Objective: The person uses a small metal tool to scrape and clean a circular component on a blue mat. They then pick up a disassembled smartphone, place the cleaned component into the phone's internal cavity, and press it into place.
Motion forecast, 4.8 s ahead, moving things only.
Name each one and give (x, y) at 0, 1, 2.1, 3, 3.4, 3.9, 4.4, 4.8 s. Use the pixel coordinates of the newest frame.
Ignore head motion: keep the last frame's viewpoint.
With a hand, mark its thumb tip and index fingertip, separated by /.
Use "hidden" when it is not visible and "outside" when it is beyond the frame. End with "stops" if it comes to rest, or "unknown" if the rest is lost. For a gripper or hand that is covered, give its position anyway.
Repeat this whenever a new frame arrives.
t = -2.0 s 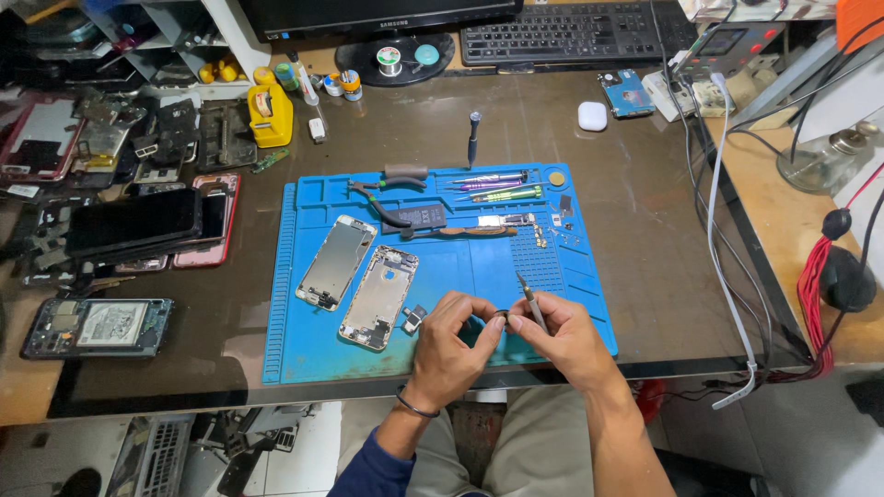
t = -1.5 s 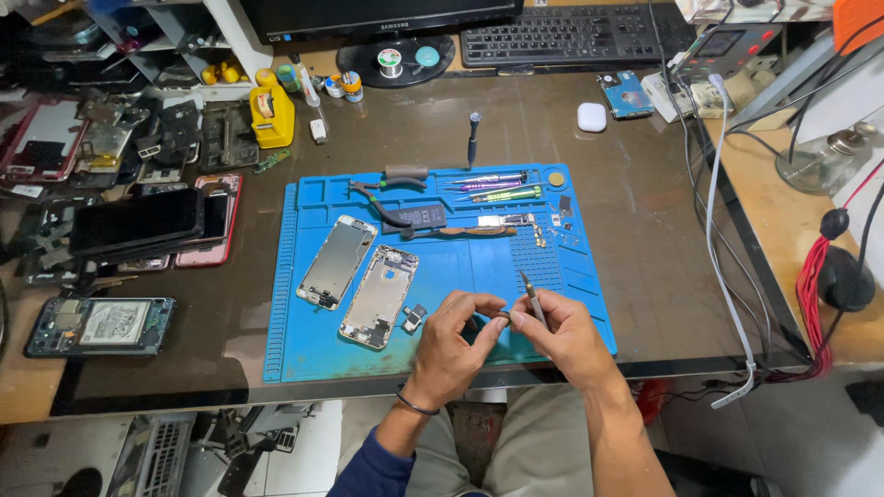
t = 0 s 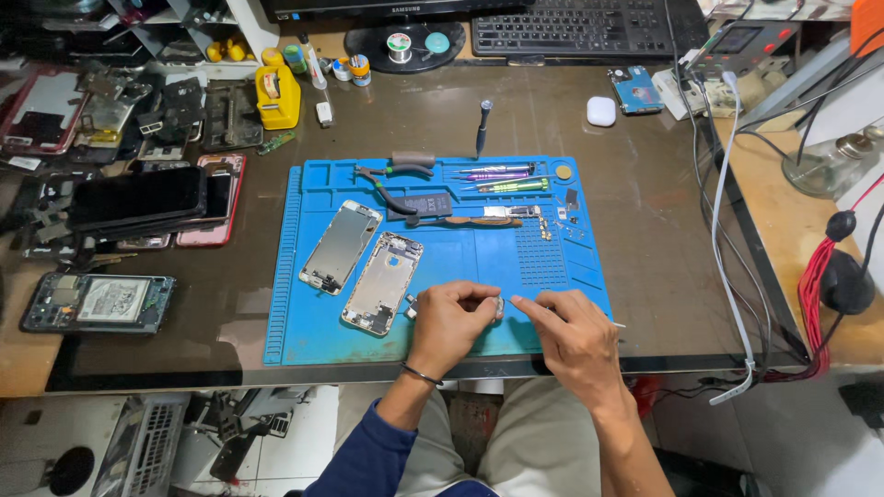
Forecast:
small round metal component: (497, 306) (498, 308) (497, 309) (498, 308) (499, 308) (499, 309) (500, 306) (526, 301)
left hand: (493, 302)/(500, 292) (491, 302)/(501, 293) (490, 301)/(500, 291) (490, 301)/(500, 291) (490, 301)/(498, 289) (491, 303)/(500, 291) (491, 300)/(500, 287) (522, 303)/(523, 280)

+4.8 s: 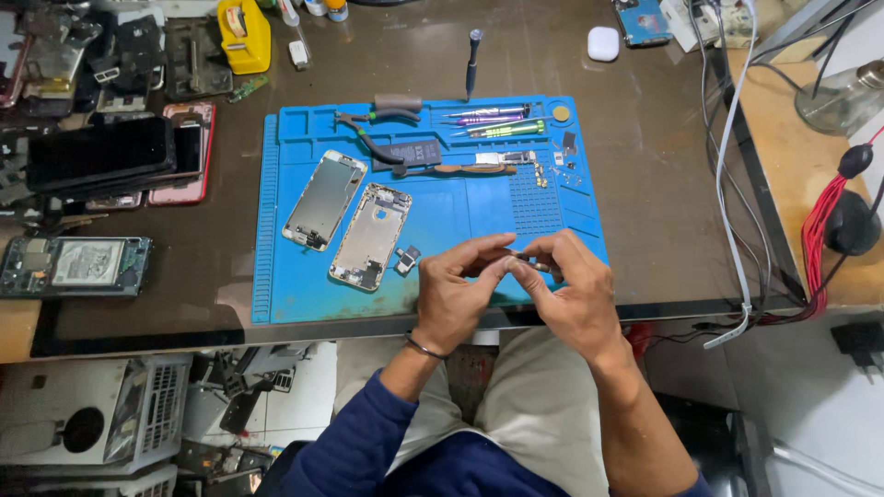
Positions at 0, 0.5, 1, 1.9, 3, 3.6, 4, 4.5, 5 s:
small round metal component: (517, 255) (509, 253) (517, 267) (523, 282) (524, 272) (524, 283) (509, 278) (509, 280) (489, 254)
slim metal craft knife: (547, 266) (569, 282) (561, 284) (574, 290) (580, 283) (578, 284) (559, 279) (568, 287) (574, 263)
left hand: (512, 258)/(513, 233) (503, 248)/(497, 234) (506, 256)/(501, 211) (514, 275)/(509, 248) (517, 277)/(518, 281) (518, 274)/(515, 295) (502, 275)/(500, 294) (504, 282)/(497, 293) (478, 253)/(466, 257)
right hand: (511, 265)/(524, 253) (537, 272)/(549, 286) (524, 265)/(524, 271) (530, 282)/(532, 288) (537, 277)/(534, 281) (535, 277)/(537, 294) (521, 282)/(519, 289) (535, 279)/(529, 276) (537, 261)/(530, 257)

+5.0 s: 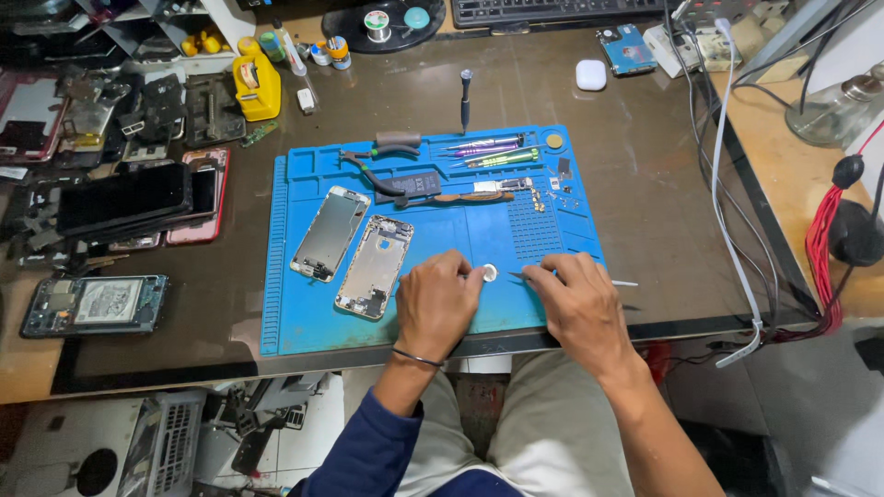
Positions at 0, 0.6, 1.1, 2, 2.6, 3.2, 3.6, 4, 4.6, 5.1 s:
slim metal craft knife: (573, 279) (561, 258) (559, 262) stops
left hand: (478, 272)/(467, 278) (490, 276)/(484, 266) (487, 274)/(488, 268) stops
right hand: (536, 278)/(529, 274) (535, 263)/(515, 265) (531, 269)/(509, 271) (535, 274)/(511, 280) stops

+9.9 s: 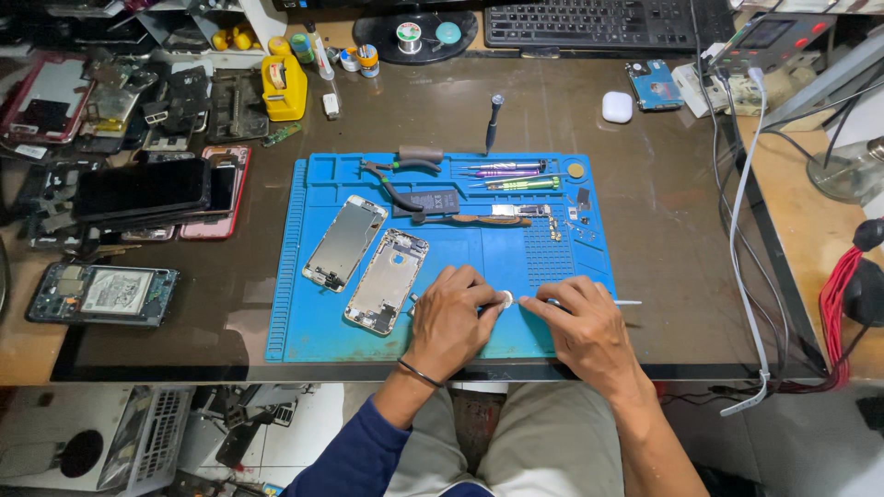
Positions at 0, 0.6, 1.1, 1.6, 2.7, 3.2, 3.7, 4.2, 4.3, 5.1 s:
slim metal craft knife: (575, 302) (589, 295) (591, 300) (594, 299) (592, 290) (584, 315) (575, 340) (567, 348) stops
left hand: (502, 301)/(500, 300) (498, 303)/(501, 299) (499, 308)/(500, 295) (492, 304)/(501, 291) (492, 303)/(504, 291) (498, 305)/(498, 299) (494, 322)/(502, 309) (495, 337)/(504, 314) (495, 339)/(506, 313) (498, 332)/(507, 311)
right hand: (551, 303)/(523, 308) (563, 293)/(542, 291) (543, 314)/(537, 310) (554, 321)/(538, 338) (560, 284)/(555, 279) (546, 308)/(533, 300) (553, 322)/(528, 314) (552, 334)/(526, 315) (551, 332)/(524, 313) (548, 341)/(522, 311)

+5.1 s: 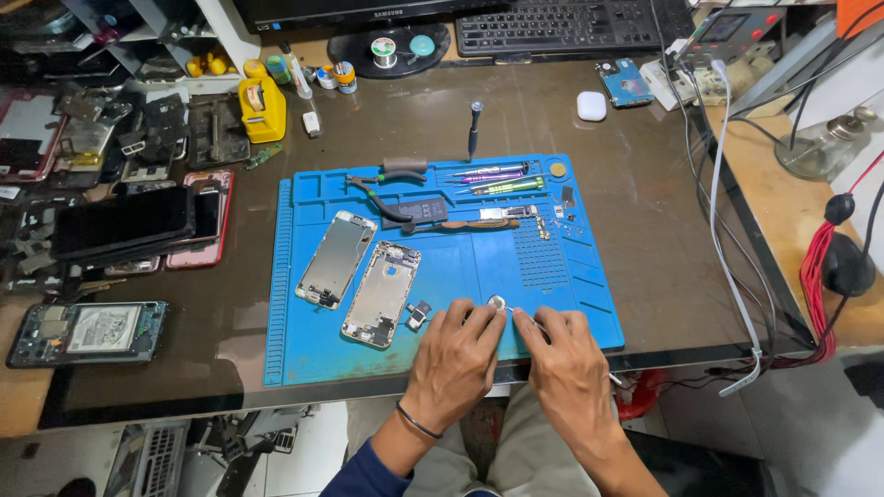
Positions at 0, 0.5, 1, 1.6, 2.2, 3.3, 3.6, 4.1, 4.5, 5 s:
slim metal craft knife: (559, 344) (561, 343) (562, 342) (564, 341) (561, 340) (559, 338) (560, 337) (580, 332) (577, 291) (571, 277)
left hand: (496, 332)/(503, 311) (496, 333)/(502, 311) (495, 334)/(504, 310) (496, 335)/(504, 311) (495, 334)/(504, 310) (492, 333)/(500, 315) (496, 334)/(501, 315) (484, 341)/(497, 335) (470, 319)/(483, 311) (502, 320)/(493, 309)
right hand: (545, 337)/(517, 310) (547, 333)/(518, 310) (548, 329)/(518, 310) (547, 327)/(519, 310) (546, 329)/(517, 308) (548, 328)/(515, 305) (546, 325)/(516, 305) (564, 317)/(545, 301) (559, 287)/(537, 275) (549, 279)/(531, 271)

